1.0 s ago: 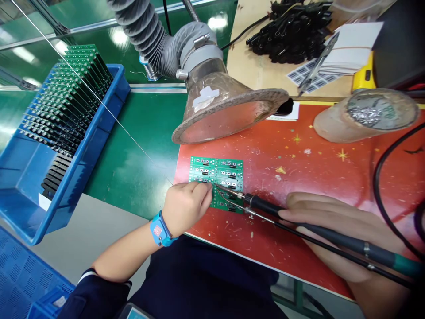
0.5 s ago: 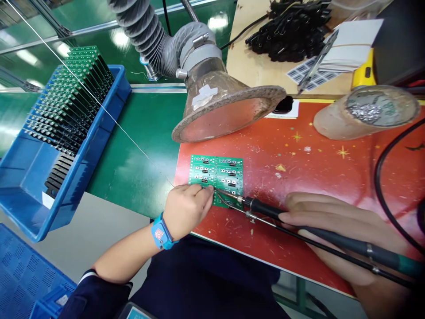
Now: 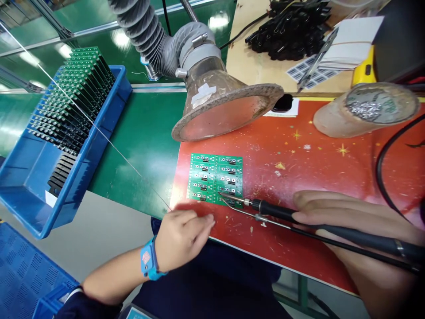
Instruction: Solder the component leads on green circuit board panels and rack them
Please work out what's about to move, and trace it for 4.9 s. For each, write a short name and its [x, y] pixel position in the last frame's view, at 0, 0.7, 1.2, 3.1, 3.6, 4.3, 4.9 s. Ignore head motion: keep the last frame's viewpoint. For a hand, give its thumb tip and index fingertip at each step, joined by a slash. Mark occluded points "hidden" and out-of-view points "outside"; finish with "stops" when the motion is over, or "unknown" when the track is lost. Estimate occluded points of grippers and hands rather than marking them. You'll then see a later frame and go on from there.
soldering iron: [313, 230] [308, 237] [307, 242] hidden [301, 206] [304, 209] [310, 216]
solder wire: [106, 138] [113, 122] [116, 123] [115, 116] [118, 112] [122, 110] [128, 107]
left hand: [212, 221]/[213, 220] [198, 198]/[197, 200] [206, 198]/[205, 202] [204, 173]/[197, 181] [209, 160]/[201, 169] [213, 166]/[205, 169] [213, 172]/[206, 173]

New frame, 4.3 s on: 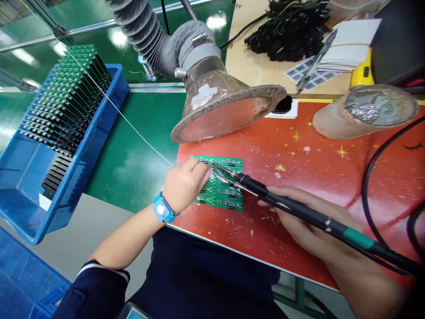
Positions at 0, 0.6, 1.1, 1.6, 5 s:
soldering iron: [305, 213] [312, 220] [313, 219] [312, 223] hidden
solder wire: [118, 111] [124, 108] [108, 121] [100, 123] [105, 126]
left hand: [213, 168]/[204, 171] [212, 174]/[205, 175] [202, 180]/[203, 175] [203, 194]/[208, 187] [200, 214]/[204, 206]
right hand: [277, 204]/[265, 191] [278, 207]/[267, 198] [285, 211]/[273, 199] [288, 216]/[277, 207] unknown

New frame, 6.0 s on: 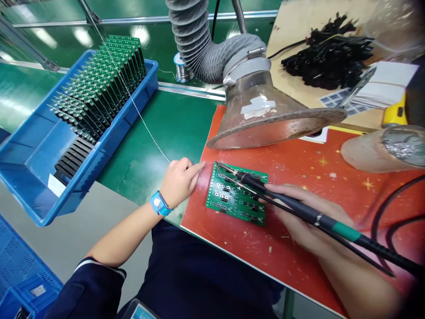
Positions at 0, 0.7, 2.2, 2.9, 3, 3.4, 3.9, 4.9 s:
soldering iron: hidden [308, 216] [306, 228] [305, 225] [306, 228] [305, 232] [305, 236] [305, 238]
solder wire: [135, 105] [143, 97] [136, 106] [138, 107] [137, 107] [140, 104] [140, 109] [121, 123]
left hand: [200, 169]/[204, 163] [207, 169]/[210, 163] [196, 186]/[203, 172] [199, 186]/[203, 182] [200, 185]/[204, 179] [200, 185]/[204, 179] [204, 191]/[207, 184] [196, 236]/[207, 225]

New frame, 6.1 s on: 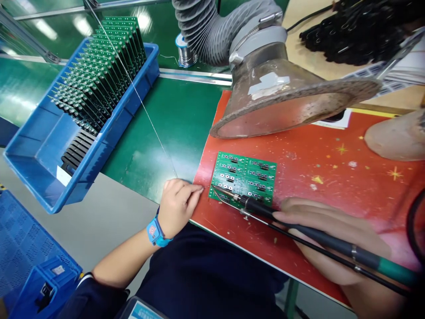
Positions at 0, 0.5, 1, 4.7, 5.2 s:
solder wire: [139, 97] [139, 100] [143, 98] [120, 114] [146, 78]
left hand: [200, 190]/[203, 187] [201, 191]/[203, 188] [203, 196]/[207, 193] [166, 166]/[182, 163] [219, 185]/[228, 181]
right hand: [291, 221]/[274, 218] [293, 223]/[274, 220] [294, 230]/[273, 227] unknown

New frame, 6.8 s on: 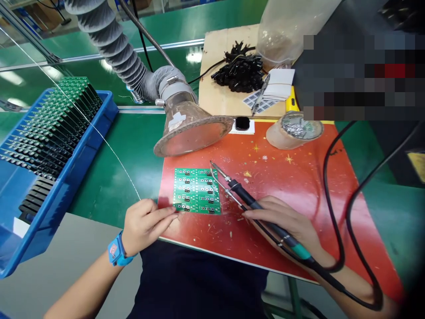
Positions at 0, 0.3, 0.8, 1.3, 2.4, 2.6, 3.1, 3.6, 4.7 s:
soldering iron: [264, 216] [286, 217] [289, 205] [287, 204] [284, 211] [288, 215] [286, 212] hidden [290, 223]
solder wire: [96, 130] [95, 131] [102, 131] [103, 129] [96, 139] [96, 140] [96, 145] [103, 140] [108, 139]
left hand: [172, 212]/[173, 208] [167, 204]/[167, 204] [172, 203]/[173, 202] [175, 203]/[174, 201] [173, 211]/[174, 208] [174, 212]/[175, 210] [174, 213]/[175, 211] [177, 211]/[179, 209] [182, 209]/[182, 207]
right hand: [259, 216]/[244, 216] [273, 215]/[265, 212] [275, 204]/[266, 196] [273, 204]/[264, 196] [270, 209]/[262, 204] stops

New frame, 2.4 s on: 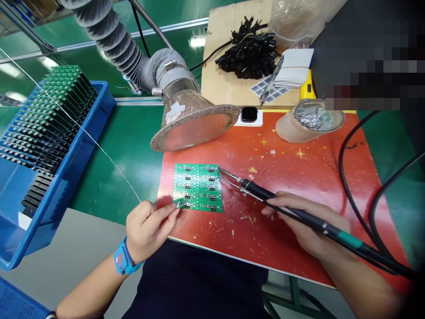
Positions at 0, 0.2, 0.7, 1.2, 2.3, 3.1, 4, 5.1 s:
soldering iron: [292, 211] [297, 215] [295, 212] hidden [300, 224] [311, 234] [313, 251] [311, 260]
solder wire: [88, 134] [87, 135] [87, 140] [95, 135] [100, 134] [100, 135] [97, 156] [100, 149]
left hand: [172, 209]/[173, 206] [173, 210]/[174, 208] [173, 211]/[174, 209] [177, 209]/[178, 207] [182, 207]/[181, 205] [184, 216]/[183, 212] [189, 224]/[189, 220] [195, 226]/[194, 222]

